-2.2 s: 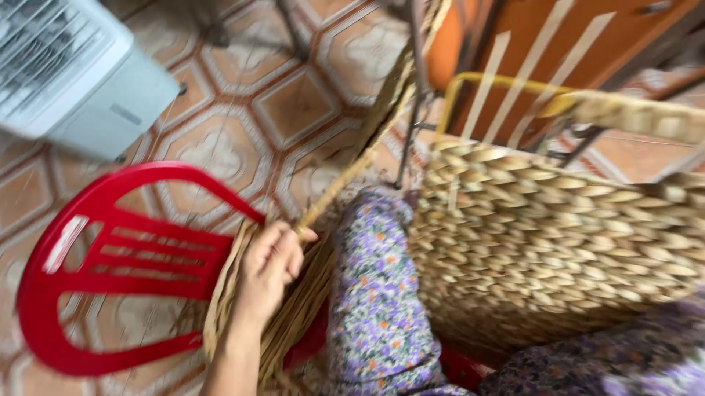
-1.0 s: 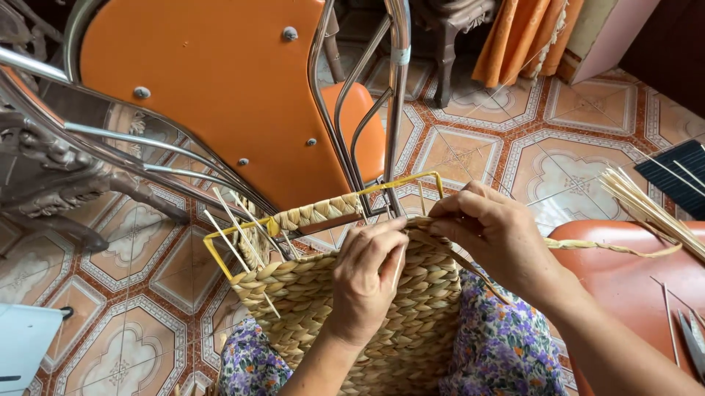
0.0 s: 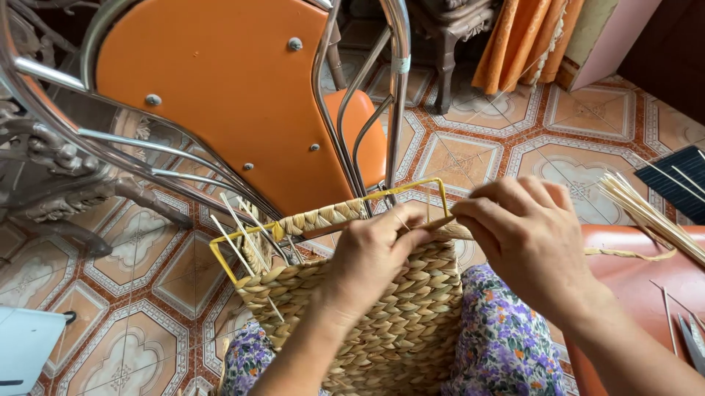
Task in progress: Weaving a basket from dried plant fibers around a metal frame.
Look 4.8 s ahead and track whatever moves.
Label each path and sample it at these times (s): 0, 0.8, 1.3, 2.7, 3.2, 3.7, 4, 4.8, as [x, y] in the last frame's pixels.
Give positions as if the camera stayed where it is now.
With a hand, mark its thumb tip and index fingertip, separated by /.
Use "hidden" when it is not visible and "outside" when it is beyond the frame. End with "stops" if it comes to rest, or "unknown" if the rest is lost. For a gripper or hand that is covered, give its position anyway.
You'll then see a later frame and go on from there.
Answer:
woven basket with yellow metal frame: [355, 297] [358, 294] [359, 300] [387, 273] [387, 273] [387, 273] [387, 273] [362, 308]
dried fiber strand: [589, 251] [512, 299] [586, 309] hidden hidden hidden hidden [538, 304]
thick dried fiber strand: hidden hidden hidden [204, 374] outside outside [256, 337] [503, 231]
left hand: [426, 231]/[420, 214] [432, 212]/[438, 207] [426, 226]/[422, 208] outside outside outside outside/[228, 393] [447, 239]/[445, 223]
right hand: [458, 226]/[459, 209] [468, 214]/[474, 202] [455, 260]/[453, 248] [504, 305]/[495, 287] unknown

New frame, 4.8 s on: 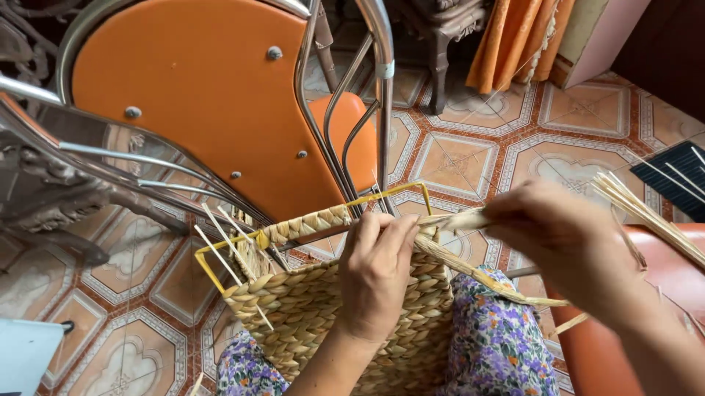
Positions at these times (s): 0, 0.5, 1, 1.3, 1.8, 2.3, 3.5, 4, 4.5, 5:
dried fiber strand: [501, 289] [501, 289] [566, 285] [562, 289] [447, 194] [443, 157] [458, 224] [472, 228] [472, 228] [440, 201]
thick dried fiber strand: [468, 220] [567, 231] [538, 228] [540, 224] [483, 210] [448, 228] [462, 277] [534, 156] [508, 70] [422, 277]
left hand: [416, 230]/[412, 215] [413, 250]/[408, 246] [412, 216]/[401, 212] [410, 214]/[402, 208] [430, 219]/[424, 216] [430, 238]/[422, 231] [408, 198]/[411, 194] [378, 238]/[382, 226] [442, 195]/[433, 192] [432, 194]/[428, 190]
right hand: [501, 230]/[498, 205] [437, 226]/[427, 202] [434, 262]/[449, 241] [432, 257]/[432, 239] [461, 188]/[454, 172] [439, 188]/[437, 171] [451, 179]/[439, 184] [624, 98]/[607, 108] [545, 98]/[542, 97] [452, 204]/[440, 192]

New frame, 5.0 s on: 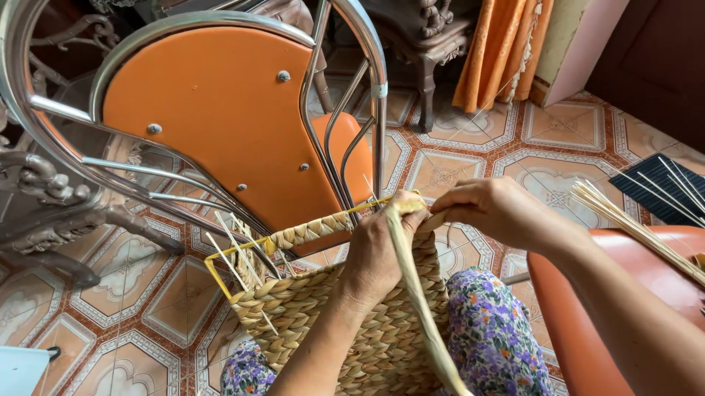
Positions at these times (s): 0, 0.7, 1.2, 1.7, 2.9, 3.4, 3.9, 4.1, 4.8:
dried fiber strand: [432, 218] [363, 195] [418, 238] [392, 290] [402, 326] [395, 308] [391, 247] [334, 290] [358, 292]
thick dried fiber strand: [416, 291] [523, 277] [544, 268] [497, 277] [435, 280] [325, 264] [279, 349] [300, 349] [388, 352]
left hand: [424, 212]/[420, 208] [403, 208]/[394, 211] [425, 265]/[407, 263] [357, 345]/[359, 366] [422, 242]/[415, 235] [313, 265]/[313, 271] [400, 249]/[390, 250] [360, 233]/[372, 232] [419, 284]/[414, 262]
right hand: [442, 221]/[432, 209] [441, 225]/[423, 207] [433, 239]/[421, 216] [440, 231]/[433, 206] [418, 213]/[414, 203] [408, 214]/[410, 211] [415, 247]/[399, 217] [403, 239]/[396, 221] [398, 223]/[392, 214]

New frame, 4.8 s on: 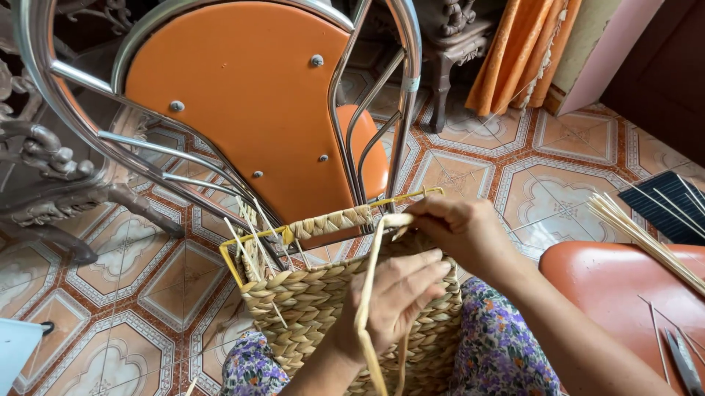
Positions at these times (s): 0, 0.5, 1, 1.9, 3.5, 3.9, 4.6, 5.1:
dried fiber strand: [368, 286] [267, 286] [265, 319] hidden [363, 307] [411, 258] [403, 256] [340, 263]
thick dried fiber strand: [403, 346] [393, 303] [329, 362] [414, 298] [300, 280] [300, 280] [300, 280] [348, 247]
thin bamboo stick: hidden hidden hidden hidden [649, 305] [453, 243] [389, 223] [378, 220]
left hand: [441, 281]/[437, 260] [348, 252]/[344, 243] [389, 254]/[385, 244] [405, 263]/[402, 253] unknown
right hand: [416, 220]/[410, 211] [412, 219]/[415, 216] [420, 242]/[411, 217] [395, 226]/[387, 217] [653, 279]/[655, 287] [492, 189]/[491, 183] [406, 204]/[407, 205] [373, 256]/[372, 235]

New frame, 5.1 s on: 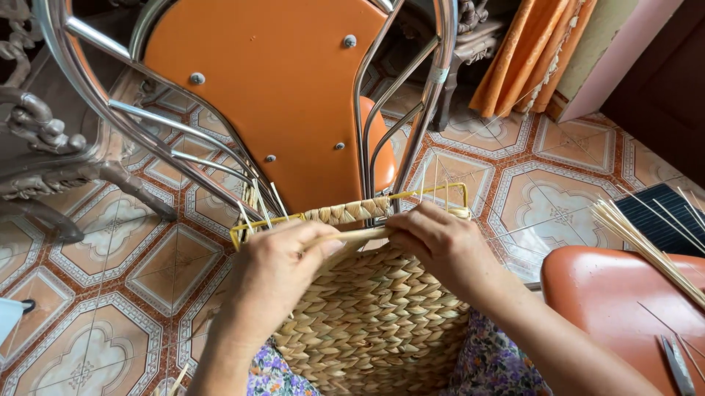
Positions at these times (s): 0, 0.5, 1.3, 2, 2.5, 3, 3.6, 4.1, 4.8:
dried fiber strand: [347, 251] [397, 247] [352, 281] [348, 300] [369, 232] [301, 244] [303, 270] [498, 217] [476, 305]
thick dried fiber strand: [358, 234] [318, 177] hidden hidden [350, 288] [350, 288] [350, 288] [384, 235] [291, 287]
left hand: [337, 245]/[333, 241] [386, 253]/[378, 244] [401, 228]/[398, 215] [402, 228]/[402, 210] [376, 233]/[364, 223] [263, 252]/[260, 256] [254, 298]/[255, 299] [388, 262]/[375, 246] [379, 246]/[381, 229]
right hand: [394, 240]/[393, 219] [407, 215]/[410, 206] [442, 170]/[426, 164] [390, 212]/[378, 211] [391, 210]/[382, 206] [476, 159]/[468, 156] [402, 225]/[425, 185] [473, 208]/[464, 205] [586, 250]/[569, 276]

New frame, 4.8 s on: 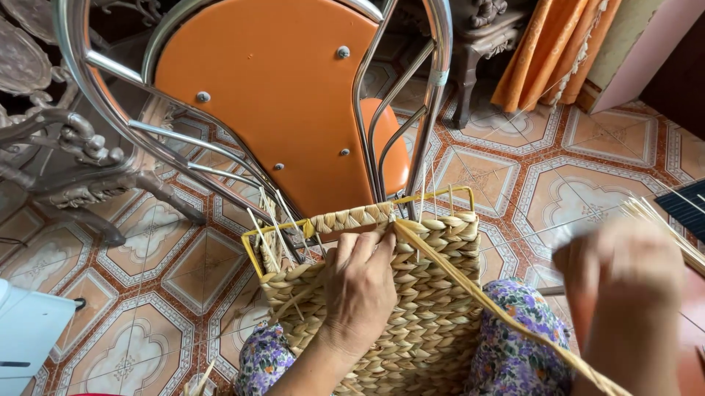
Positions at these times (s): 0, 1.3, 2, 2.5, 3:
dried fiber strand: [496, 310] [534, 296] [474, 315] [502, 301] [503, 307]
thick dried fiber strand: [303, 295] hidden [416, 211] [409, 212] [417, 224]
left hand: [389, 253]/[391, 236] [406, 217]/[401, 227] [409, 231]/[403, 231] [391, 227]/[398, 212] [391, 225]/[398, 209]
right hand: [602, 258]/[585, 285] [438, 180]/[429, 186] [444, 200]/[431, 178] [427, 231]/[434, 217] [432, 242]/[445, 221]

